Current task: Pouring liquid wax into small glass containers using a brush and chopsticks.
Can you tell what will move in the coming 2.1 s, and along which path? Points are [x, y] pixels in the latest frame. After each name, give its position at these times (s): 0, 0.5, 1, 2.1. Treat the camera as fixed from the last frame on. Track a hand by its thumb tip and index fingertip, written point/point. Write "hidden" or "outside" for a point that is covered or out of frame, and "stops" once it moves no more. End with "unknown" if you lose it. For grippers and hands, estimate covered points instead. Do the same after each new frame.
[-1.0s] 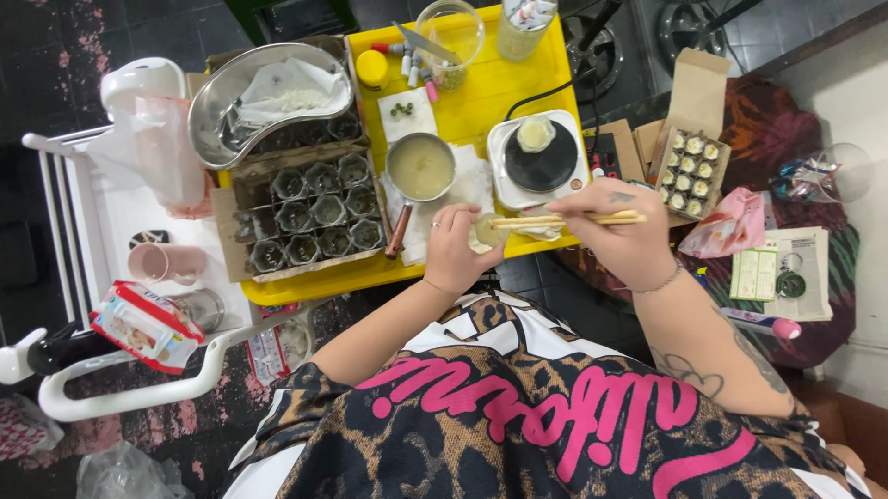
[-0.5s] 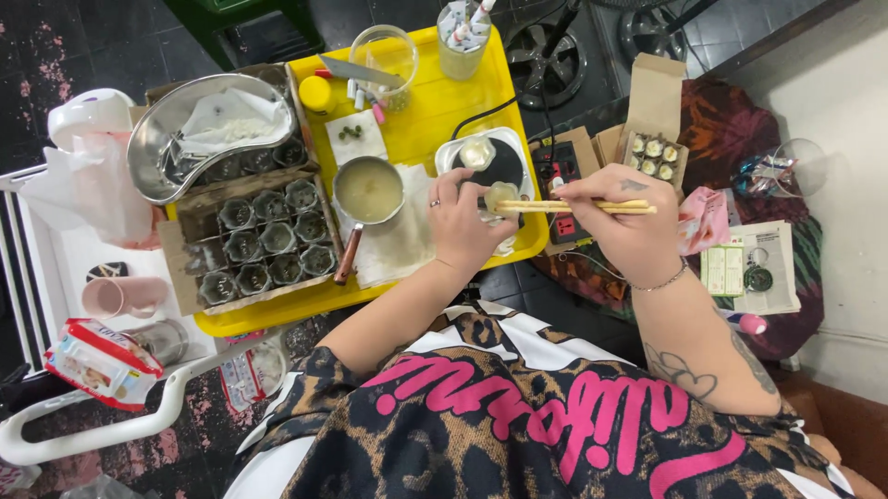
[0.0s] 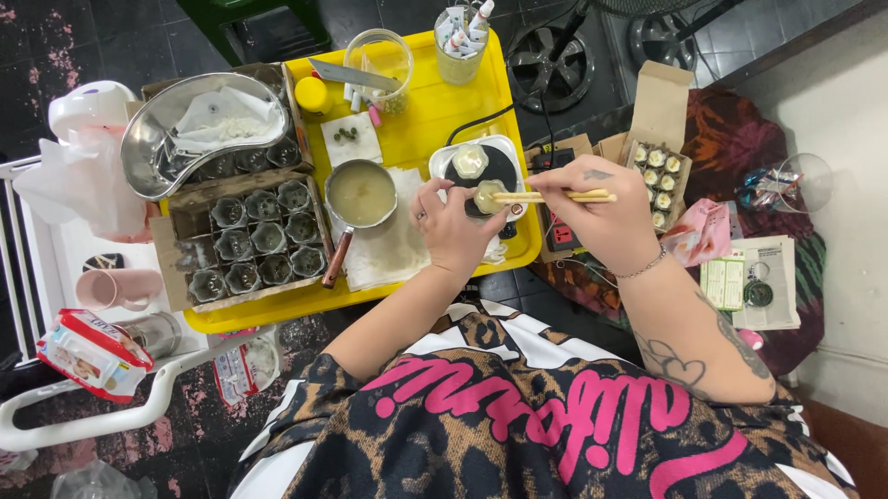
wooden chopsticks: [554, 197] [532, 191] [558, 201] [582, 196]
small glass jar with wax: [488, 197] [490, 194] [506, 190] [506, 190]
left hand: [502, 211]/[472, 195] [507, 211]/[473, 195] [506, 236]/[470, 211] [480, 179]/[486, 141]
right hand: [545, 190]/[536, 180] [517, 190]/[504, 179] [547, 195]/[538, 186] [577, 193]/[566, 179]

